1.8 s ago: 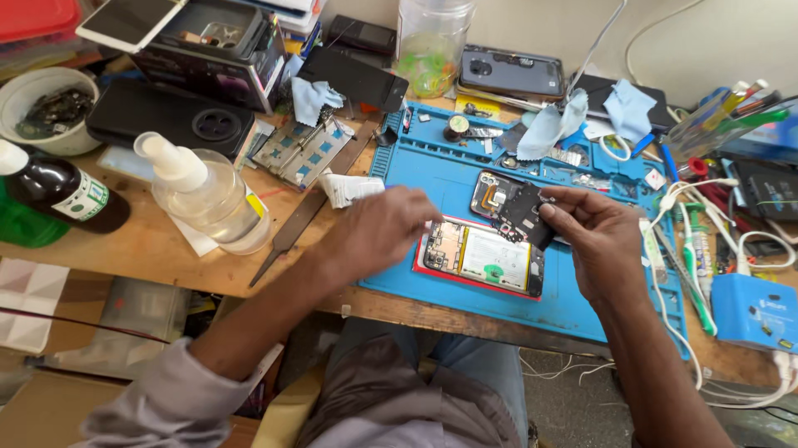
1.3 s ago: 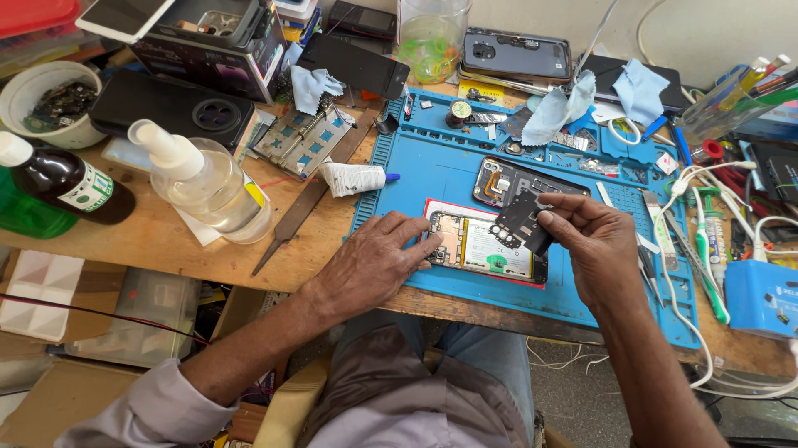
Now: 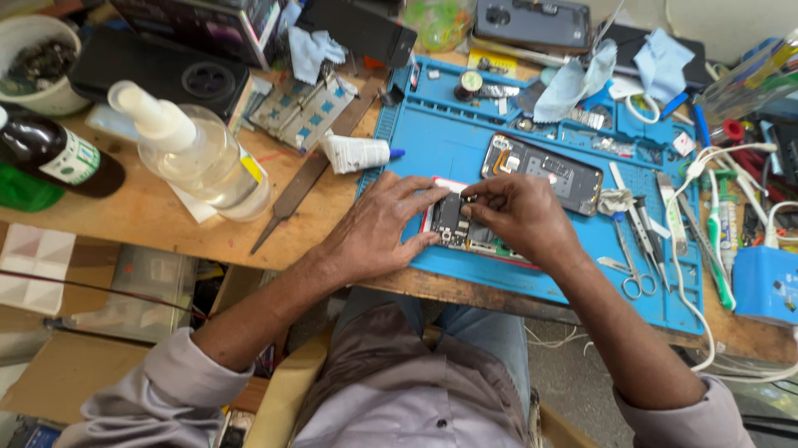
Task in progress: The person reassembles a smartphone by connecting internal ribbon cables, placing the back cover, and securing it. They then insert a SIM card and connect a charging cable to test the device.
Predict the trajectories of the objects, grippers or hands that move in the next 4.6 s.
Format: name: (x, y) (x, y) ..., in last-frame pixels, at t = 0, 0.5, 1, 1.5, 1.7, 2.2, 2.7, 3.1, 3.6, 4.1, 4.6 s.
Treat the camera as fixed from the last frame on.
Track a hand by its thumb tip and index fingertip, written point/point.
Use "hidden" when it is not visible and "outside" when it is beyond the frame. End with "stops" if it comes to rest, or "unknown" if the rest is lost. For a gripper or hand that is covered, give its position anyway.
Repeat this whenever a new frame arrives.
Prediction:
black precision screwdriver: (651, 231) (651, 231) (651, 231) (651, 231) (651, 231) (651, 231) (668, 237) (672, 217) (738, 226) (674, 171) (623, 175)
left hand: (434, 242)/(445, 188) (438, 242)/(442, 195) (436, 253)/(451, 212) (449, 263)/(456, 207) (458, 270)/(462, 209) (454, 273)/(465, 211) (453, 272)/(468, 211) (435, 241)/(440, 184) (441, 257)/(457, 206) (455, 268)/(471, 211) (455, 268)/(470, 211)
right hand: (465, 213)/(468, 195) (477, 222)/(479, 203) (467, 269)/(463, 226) (474, 259)/(468, 214) (598, 212)/(595, 184) (674, 205)/(672, 184) (670, 238)/(678, 220) (669, 220)/(679, 218) (761, 208)/(729, 204) (656, 176)/(757, 140) (597, 184)/(673, 140)

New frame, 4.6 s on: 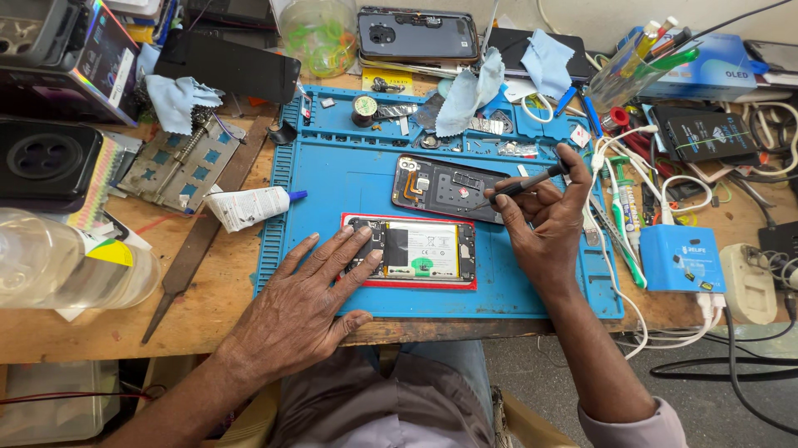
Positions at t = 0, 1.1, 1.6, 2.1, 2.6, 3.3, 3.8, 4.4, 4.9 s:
black precision screwdriver: (524, 184) (431, 235) (434, 234) (435, 238) (397, 261) (385, 254) (392, 256) (396, 254) (398, 256)
left hand: (371, 318)/(377, 254) (353, 312)/(362, 264) (353, 312)/(362, 264) (353, 313)/(363, 265) (355, 316)/(363, 269) stops
right hand: (500, 199)/(557, 150) (410, 248)/(462, 193) (413, 249)/(465, 195) (416, 251)/(468, 201) (395, 274)/(403, 237) (376, 275)/(369, 233) (374, 267)/(378, 217) (382, 271)/(381, 224) (381, 272)/(386, 226)

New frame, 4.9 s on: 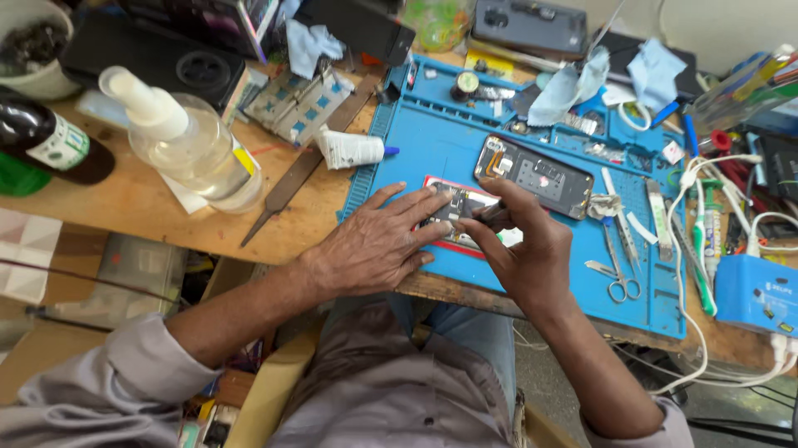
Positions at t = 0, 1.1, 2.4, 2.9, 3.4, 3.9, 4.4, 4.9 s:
black precision screwdriver: (487, 213) (615, 183) (497, 177) (485, 177) (469, 187) (449, 180) (458, 177) (449, 183)
left hand: (429, 263)/(447, 225) (442, 253)/(447, 212) (415, 241)/(428, 218) (410, 241)/(424, 216) (430, 240)/(426, 167) (425, 239)/(423, 168) (414, 259)/(422, 233) (412, 260)/(421, 235)
right hand: (467, 225)/(486, 180) (596, 187)/(664, 149) (488, 174)/(528, 131) (473, 176)/(514, 134) (455, 194)/(487, 146) (429, 188)/(441, 142) (441, 197)/(453, 143) (446, 198)/(447, 147)

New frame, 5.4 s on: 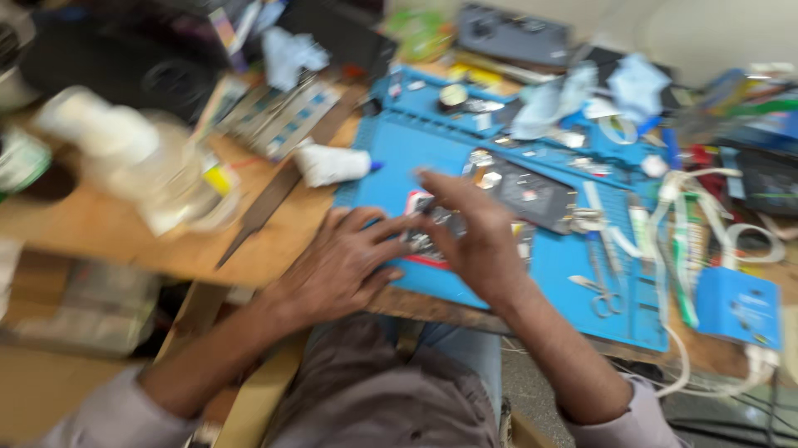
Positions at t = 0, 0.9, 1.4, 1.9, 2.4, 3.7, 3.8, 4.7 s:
black precision screwdriver: (426, 205) (555, 174) (585, 164) (569, 171) (503, 194) (472, 199) (474, 201) (477, 196)
left hand: (396, 278)/(408, 251) (406, 281)/(416, 249) (407, 278)/(419, 232) (413, 270)/(425, 225) (417, 273)/(430, 227) (416, 272)/(432, 224) (416, 274)/(433, 226) (421, 273)/(442, 229)
right hand: (420, 221)/(421, 171) (516, 184)/(524, 168) (563, 168)/(628, 126) (552, 173)/(619, 135) (489, 200)/(540, 152) (453, 207)/(472, 161) (460, 206)/(475, 163) (466, 217)/(479, 168)

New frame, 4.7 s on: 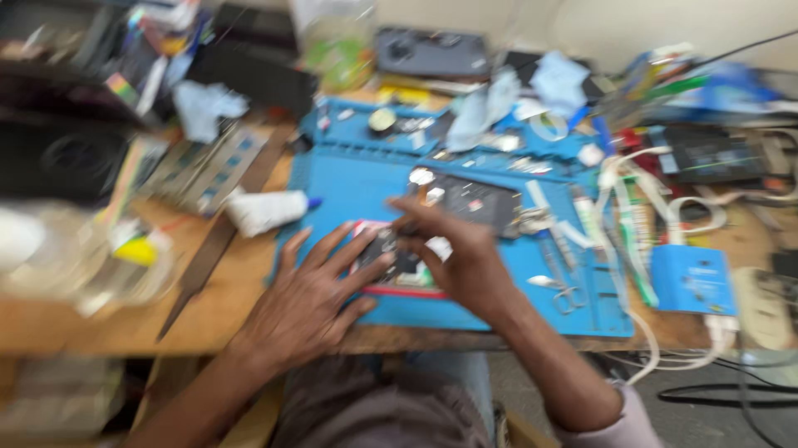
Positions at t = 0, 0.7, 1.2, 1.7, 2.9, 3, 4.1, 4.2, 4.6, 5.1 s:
black precision screwdriver: (405, 227) (399, 230) (397, 236) (532, 187) (527, 182) (530, 182) (511, 188) (514, 187) (446, 186) (418, 188)
left hand: (371, 308)/(385, 260) (367, 316)/(375, 267) (367, 314)/(376, 268) (368, 304)/(365, 245) (431, 227)/(428, 217) (451, 217)/(448, 203) (354, 243)/(356, 218) (349, 253)/(352, 226) (357, 283)/(357, 248) (356, 287)/(358, 247)
right hand: (399, 248)/(400, 200) (386, 247)/(380, 197) (399, 254)/(391, 211) (514, 189)/(556, 145) (509, 182)/(558, 137) (513, 180)/(562, 137) (496, 188)/(537, 148) (500, 186)/(542, 148) (433, 189)/(463, 148) (404, 185)/(433, 147)

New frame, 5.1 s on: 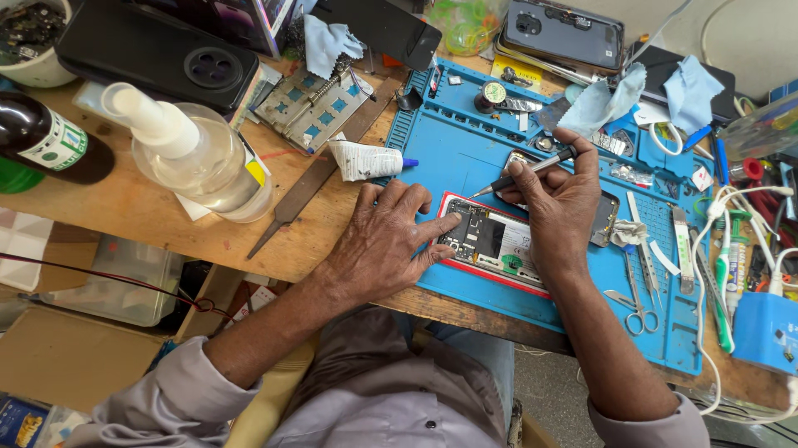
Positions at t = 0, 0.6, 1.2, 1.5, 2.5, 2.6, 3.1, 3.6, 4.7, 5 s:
black precision screwdriver: (526, 172) (525, 173) (477, 182) (473, 176) (493, 170) (489, 173) (502, 179) (675, 208) hidden hidden
left hand: (444, 256)/(455, 217) (445, 256)/(454, 217) (449, 263)/(452, 221) (447, 259)/(450, 198) (442, 264)/(449, 192) (442, 262)/(450, 190) (446, 266)/(453, 190) (449, 269)/(461, 190) (433, 242)/(435, 204) (435, 245)/(434, 204)
right hand: (515, 166)/(553, 133) (512, 168)/(550, 136) (473, 194)/(476, 148) (457, 191)/(461, 141) (478, 180)/(499, 121) (472, 190)/(487, 132) (485, 196)/(506, 139) (639, 214)/(733, 206) (579, 204)/(594, 184) (583, 200)/(589, 186)

